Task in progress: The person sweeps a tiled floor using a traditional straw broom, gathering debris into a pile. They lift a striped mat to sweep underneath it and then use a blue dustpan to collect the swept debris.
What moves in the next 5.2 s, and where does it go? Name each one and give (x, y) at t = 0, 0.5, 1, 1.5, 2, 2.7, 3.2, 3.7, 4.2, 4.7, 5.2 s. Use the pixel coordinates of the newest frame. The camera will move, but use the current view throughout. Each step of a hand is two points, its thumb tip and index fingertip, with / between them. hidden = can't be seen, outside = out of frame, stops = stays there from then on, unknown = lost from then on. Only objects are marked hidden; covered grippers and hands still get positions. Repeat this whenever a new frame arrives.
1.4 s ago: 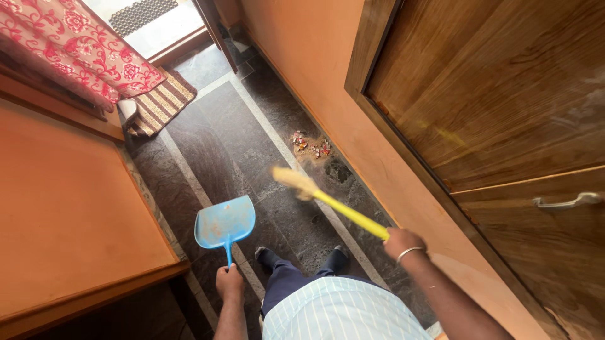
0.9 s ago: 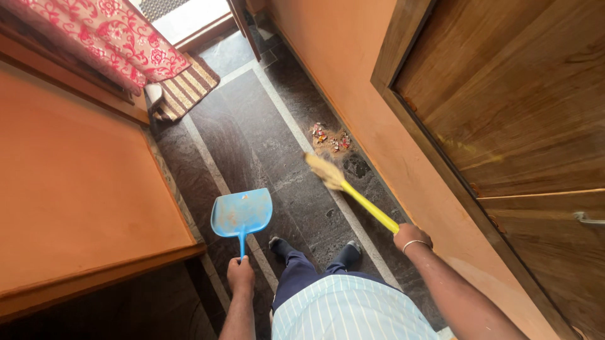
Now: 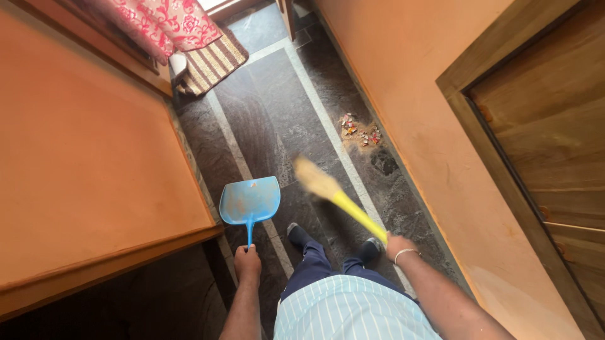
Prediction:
blue plastic dustpan: (251, 203) (218, 209) (194, 200) (189, 204) (186, 207) (193, 86) (171, 54) (154, 11) (207, 11) (204, 60) (195, 70)
straw broom with yellow handle: (344, 202) (291, 185) (305, 180) (263, 163) (290, 153) (273, 98) (241, 33) (258, 49) (265, 99) (237, 139) (253, 143)
left hand: (252, 245)/(254, 250) (220, 246)/(220, 251) (195, 239)/(197, 245) (190, 241)/(191, 248) (185, 245)/(185, 251) (183, 125)/(184, 131) (158, 80)/(159, 88) (132, 33)/(131, 40) (174, 29)/(172, 36) (168, 75)/(164, 78) (161, 81)/(157, 83)
right hand: (387, 244)/(389, 236) (342, 241)/(336, 226) (331, 216)/(336, 216) (306, 219)/(301, 199) (314, 195)/(317, 182) (298, 130)/(299, 125) (253, 83)/(261, 72) (247, 87)/(262, 82) (231, 129)/(251, 133) (214, 186)/(220, 189) (196, 205)/(204, 210)

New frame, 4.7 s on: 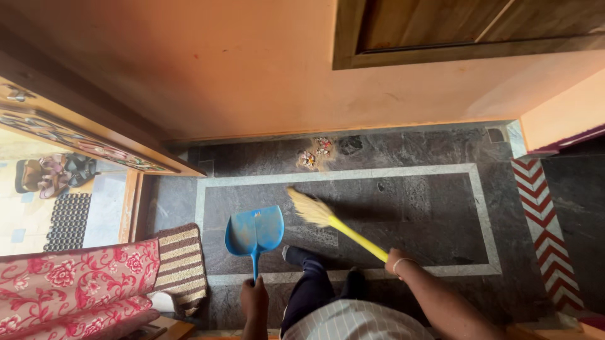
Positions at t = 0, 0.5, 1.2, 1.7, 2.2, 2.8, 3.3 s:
blue plastic dustpan: (255, 233) (264, 244) (250, 198) (247, 173) (256, 162) (298, 181) (307, 167)
straw broom with yellow handle: (342, 228) (355, 211) (300, 167) (284, 208) (293, 193) (365, 161) (360, 158)
left hand: (260, 275)/(258, 283) (266, 285)/(264, 292) (248, 231)/(245, 239) (241, 216)/(238, 215) (249, 203)/(244, 203) (300, 203)/(293, 203) (305, 187)/(306, 188)
right hand: (392, 264)/(393, 261) (416, 289)/(417, 283) (328, 220)/(349, 202) (335, 244)/(337, 232) (325, 213)/(323, 198) (375, 172)/(379, 164) (370, 166)/(371, 158)

